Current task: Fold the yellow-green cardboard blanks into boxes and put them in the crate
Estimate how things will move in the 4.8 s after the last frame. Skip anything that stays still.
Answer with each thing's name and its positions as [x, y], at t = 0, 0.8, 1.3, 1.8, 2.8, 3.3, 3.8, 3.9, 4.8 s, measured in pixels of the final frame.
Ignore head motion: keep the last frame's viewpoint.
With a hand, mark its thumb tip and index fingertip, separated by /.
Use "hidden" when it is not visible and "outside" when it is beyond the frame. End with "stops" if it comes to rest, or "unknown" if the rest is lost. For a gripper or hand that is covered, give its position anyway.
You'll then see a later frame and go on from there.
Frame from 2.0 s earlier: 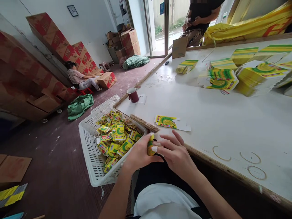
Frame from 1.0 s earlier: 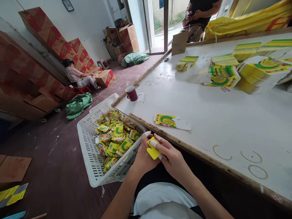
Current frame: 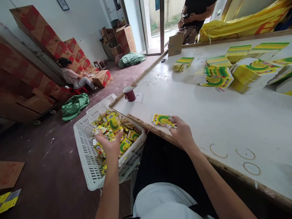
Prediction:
yellow-green cardboard box blank: [164, 121] [143, 141] [142, 142] [147, 145] [151, 142] [161, 152] [156, 149] [158, 146] [150, 146]
left hand: [125, 132]/[107, 129] [139, 139]/[144, 129] [129, 140]/[141, 133] [140, 142]/[145, 136] [130, 139]/[128, 127] [167, 162]/[158, 141] [159, 155]/[154, 139] [156, 156]/[153, 141] [153, 156]/[149, 142]
right hand: [165, 127]/[166, 118] [154, 145]/[155, 134] [146, 155]/[148, 134] [154, 145]/[151, 142] [166, 140]/[157, 142] [159, 143]/[156, 130] [159, 146]/[149, 137] [163, 144]/[154, 132] [159, 148]/[153, 148]

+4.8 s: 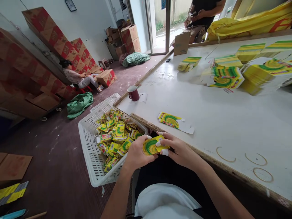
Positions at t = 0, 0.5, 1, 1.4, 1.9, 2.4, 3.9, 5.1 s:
yellow-green cardboard box blank: [154, 145] [154, 147] [154, 147] [155, 145] [155, 144] [157, 144] [103, 112] hidden
yellow-green cardboard box blank: [172, 120] [172, 120] [172, 120] [172, 120] [172, 120] [172, 120] [169, 121] [154, 138]
left hand: [156, 156]/[153, 141] [155, 158]/[152, 142] [155, 157]/[152, 142] [158, 154]/[152, 138] [153, 142]/[144, 136] [154, 142]/[148, 136] [119, 122]/[112, 121] [143, 135]/[145, 133]
right hand: [162, 148]/[156, 147] [165, 151]/[158, 151] [163, 153]/[159, 152] [160, 150]/[158, 147] [163, 150]/[161, 148] [161, 152]/[158, 134] [175, 126]/[174, 120] [167, 140]/[162, 140]

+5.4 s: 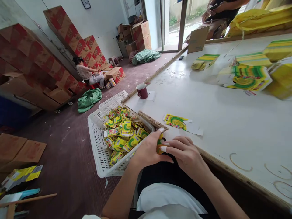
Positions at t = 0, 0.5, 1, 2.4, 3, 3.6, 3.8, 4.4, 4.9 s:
yellow-green cardboard box blank: [161, 145] [169, 147] [174, 147] [162, 144] [161, 144] [163, 142] [166, 140] [163, 141] [127, 126]
left hand: [171, 157]/[162, 131] [177, 154]/[166, 137] [171, 156]/[170, 143] [159, 139]/[150, 136] [159, 138]/[150, 136] [161, 138]/[153, 135] [162, 138]/[156, 135] [159, 138]/[155, 135] [133, 131]/[127, 128]
right hand: [173, 146]/[164, 146] [176, 138]/[160, 139] [172, 143]/[163, 133] [178, 147]/[165, 146] [174, 148]/[165, 145] [171, 146]/[168, 129] [173, 143]/[173, 127] [174, 134]/[170, 136] [189, 129]/[183, 122]

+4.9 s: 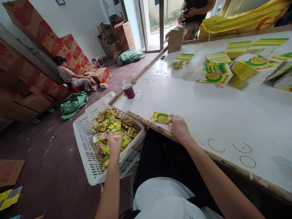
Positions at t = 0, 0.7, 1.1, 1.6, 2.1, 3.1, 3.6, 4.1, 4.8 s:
yellow-green cardboard box blank: [162, 118] [156, 121] [139, 138] [151, 140] [156, 145] [155, 142] stops
left hand: [123, 132]/[117, 130] [147, 139]/[146, 130] [132, 132]/[141, 133] [140, 141]/[136, 126] [163, 153]/[152, 135] [153, 151]/[151, 137] [156, 144]/[146, 131] [150, 139]/[144, 130] [150, 140]/[143, 130]
right hand: [174, 124]/[169, 118] [164, 129]/[167, 119] [144, 150]/[146, 138] [164, 138]/[155, 141] [158, 134]/[152, 127] [160, 145]/[154, 143] [163, 142]/[159, 140] [164, 142]/[158, 141] [162, 143]/[159, 135]

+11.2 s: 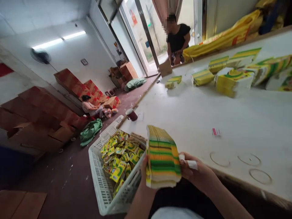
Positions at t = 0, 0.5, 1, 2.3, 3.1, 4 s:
stack of yellow-green cardboard blanks: [162, 157] [161, 153] [159, 153] [168, 159] [160, 156] [141, 160]
left hand: [152, 151]/[167, 151] [152, 148]/[163, 153] [148, 147]/[162, 149] [159, 154]/[166, 157] [155, 154]/[158, 151] [153, 159]/[153, 159]
right hand: [184, 162]/[183, 165] [177, 164]/[180, 175] [178, 184]/[186, 195] [178, 193]/[185, 204] outside [171, 169]/[168, 160]

